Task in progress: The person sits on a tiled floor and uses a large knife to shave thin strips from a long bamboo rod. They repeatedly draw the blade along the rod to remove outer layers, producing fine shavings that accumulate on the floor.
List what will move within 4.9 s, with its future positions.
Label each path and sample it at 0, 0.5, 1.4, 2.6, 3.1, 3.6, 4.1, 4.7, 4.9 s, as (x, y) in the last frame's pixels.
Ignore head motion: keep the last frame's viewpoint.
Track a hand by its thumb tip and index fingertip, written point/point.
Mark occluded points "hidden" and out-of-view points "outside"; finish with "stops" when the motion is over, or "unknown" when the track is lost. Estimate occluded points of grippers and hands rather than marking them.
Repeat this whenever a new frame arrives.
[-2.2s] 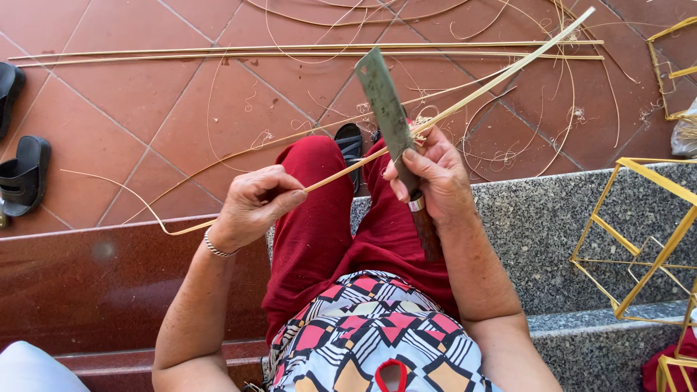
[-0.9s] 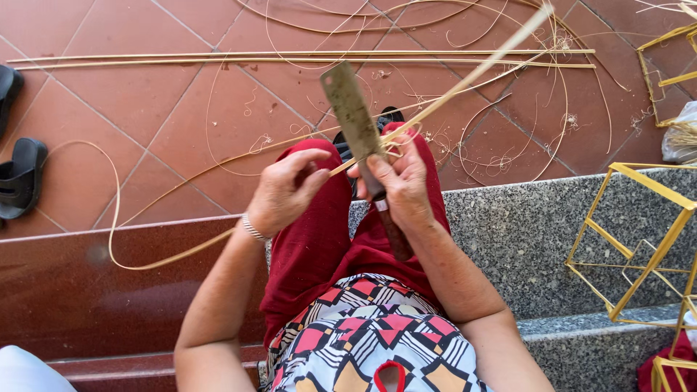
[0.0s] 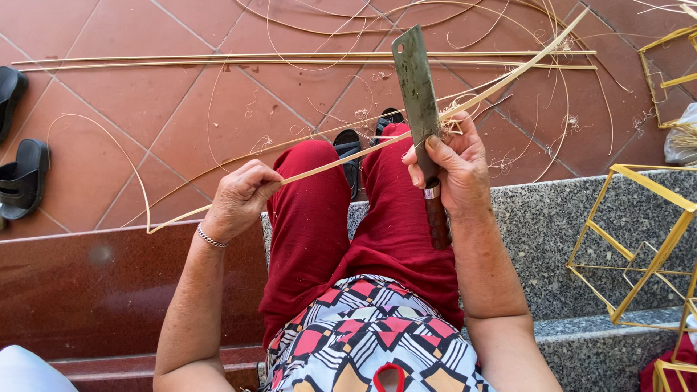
large cleaver knife with wooden handle: (424, 128) (448, 120) (428, 125) (503, 162) (500, 146) (502, 147) (504, 133) (514, 149) (495, 154)
long thin bamboo strip: (289, 181) (253, 180) (241, 193) (231, 184) (210, 182) (209, 173) (194, 169) (222, 146) (224, 149)
left hand: (281, 185)/(278, 182) (247, 186)/(243, 181) (322, 173)/(329, 173) (306, 161)/(320, 163) (319, 169)/(322, 164) (322, 172)/(323, 167) (328, 171)/(327, 165) (366, 181)/(375, 167) (398, 179)/(402, 175)
right hand: (434, 139)/(441, 115) (454, 125)/(465, 108) (436, 132)/(435, 116) (495, 155)/(487, 163) (494, 161)/(494, 169) (474, 165)/(486, 158) (464, 152)/(457, 146) (429, 167)/(426, 162) (425, 176)/(416, 171)

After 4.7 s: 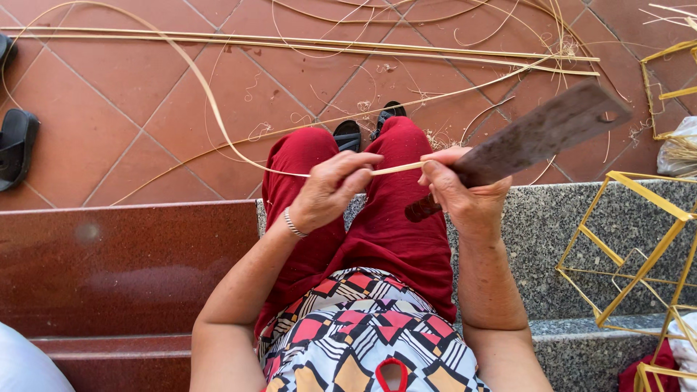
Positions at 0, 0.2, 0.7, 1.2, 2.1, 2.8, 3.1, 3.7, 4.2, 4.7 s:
large cleaver knife with wooden handle: (517, 147) (498, 151) (428, 190) (431, 195) (434, 192) (433, 195) (431, 195) (435, 200) stops
long thin bamboo strip: (223, 131) (224, 134) (139, 138) (208, 143) (229, 145) stops
left hand: (367, 174)/(376, 161) (401, 173)/(404, 170) (335, 169)/(334, 159) (383, 185)/(386, 178) (394, 196)/(396, 193) (396, 200)/(397, 199) (397, 203)/(397, 199) (395, 208)/(396, 207) stops
right hand: (433, 162)/(430, 157) (427, 172)/(418, 166) (426, 203)/(414, 183) (457, 199)/(412, 177) (460, 202)/(407, 187) (456, 212)/(406, 194) (454, 214)/(404, 199) (459, 221)/(405, 202) stops

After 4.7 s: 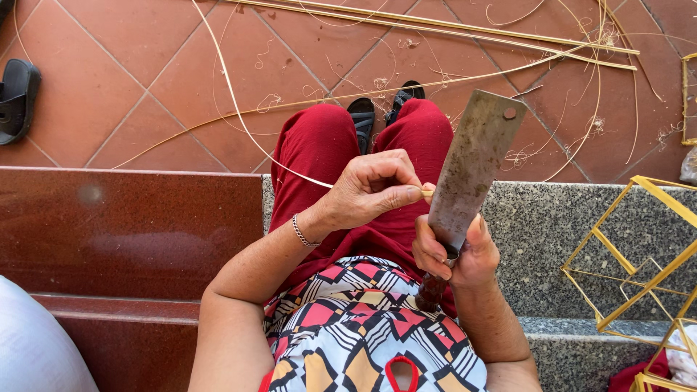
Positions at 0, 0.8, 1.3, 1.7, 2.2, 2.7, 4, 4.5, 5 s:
large cleaver knife with wooden handle: (464, 188) (459, 190) (461, 190) (460, 187) (460, 184) (460, 186) (449, 189) (445, 181) (449, 187)
left hand: (416, 194)/(417, 194) (415, 197)/(417, 194) (415, 197)/(416, 197) (414, 196)/(416, 198) (413, 194)/(414, 196) (414, 193)/(414, 196) (415, 198)/(414, 198) (417, 193)/(413, 188) (409, 193)/(399, 193)
right hand: (485, 218)/(427, 188) (480, 220)/(424, 193) (485, 217)/(425, 192) (483, 216)/(424, 190) (485, 213)/(424, 188) (482, 218)/(424, 190) (473, 211)/(421, 196) (471, 194)/(418, 192) (471, 203)/(414, 192)

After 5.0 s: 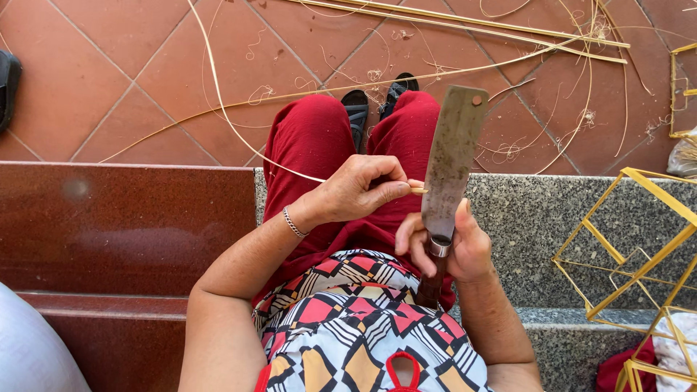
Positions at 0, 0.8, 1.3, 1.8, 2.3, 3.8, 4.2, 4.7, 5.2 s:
large cleaver knife with wooden handle: (448, 183) (453, 179) (463, 180) (456, 175) (464, 163) (492, 144) (495, 223) (447, 291) (677, 280)
long thin bamboo strip: (222, 109) (222, 107) (231, 105) (230, 101) (237, 103) (210, 116) (261, 132) (257, 168) (281, 193)
left hand: (407, 189)/(397, 188) (417, 193)/(402, 189) (405, 194)/(405, 191) (410, 200)/(407, 195) (429, 194)/(434, 165) (409, 181)/(413, 172) (412, 279)/(425, 284) (433, 364)/(451, 354) (425, 314)/(432, 300)
right hand: (470, 199)/(412, 188) (474, 196)/(421, 189) (482, 199)/(415, 185) (476, 193)/(418, 190) (493, 180)/(432, 182) (530, 173)/(446, 162) (566, 296)/(443, 315) (549, 329)/(465, 308) (638, 361)/(487, 354)

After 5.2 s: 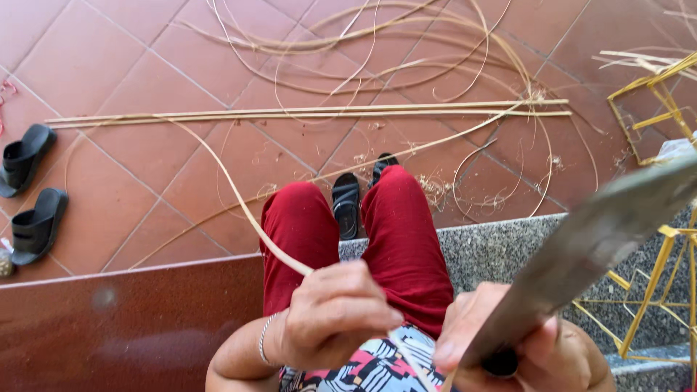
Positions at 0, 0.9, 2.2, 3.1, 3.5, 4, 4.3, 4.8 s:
large cleaver knife with wooden handle: (566, 261) (482, 135) (382, 187) (426, 134) (444, 120) (419, 116) (414, 117) (433, 107)
long thin bamboo strip: (267, 240) (307, 228) (272, 238) (302, 201) (302, 192) (295, 176) (294, 171) (324, 136)
left hand: (392, 328)/(391, 311) (382, 256)/(386, 249) (353, 219)/(348, 214) (381, 180)/(384, 178) (368, 174)/(373, 170) (349, 169)/(353, 165) (345, 168)/(349, 166) (331, 134)/(332, 131)
right hand: (557, 333)/(453, 361) (514, 142)/(448, 157) (415, 201)/(367, 200) (450, 118)/(403, 134) (462, 100)/(434, 119) (431, 95)/(412, 116) (424, 98)/(397, 112) (451, 91)/(399, 94)

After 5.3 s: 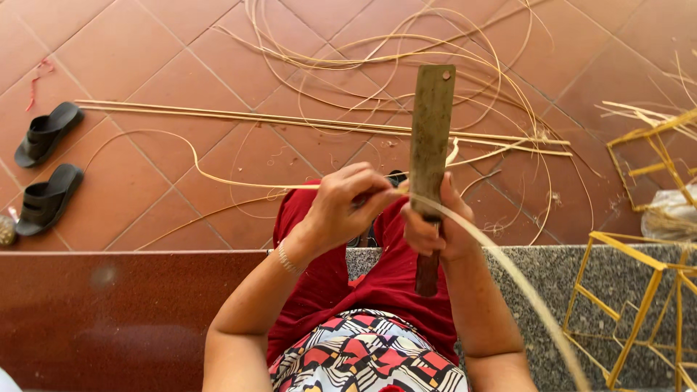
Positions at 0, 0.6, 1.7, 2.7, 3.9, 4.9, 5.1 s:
large cleaver knife with wooden handle: (429, 163) (326, 305) (472, 151) (414, 198) (435, 146) (417, 153) (411, 156)
long thin bamboo strip: (381, 192) (425, 295) (393, 236) (392, 216) (388, 165) (435, 118) (445, 145)
left hand: (395, 195)/(389, 189) (377, 318)/(379, 305) (389, 238)/(386, 233) (384, 217)/(377, 215) (354, 180)/(355, 180) (351, 158)/(352, 158) (374, 168)/(372, 166)
right hand: (451, 174)/(399, 191) (453, 311)/(397, 350) (497, 153)/(443, 166) (440, 212)/(397, 211) (450, 138)/(418, 152) (437, 143)/(392, 149) (431, 152)/(389, 163)

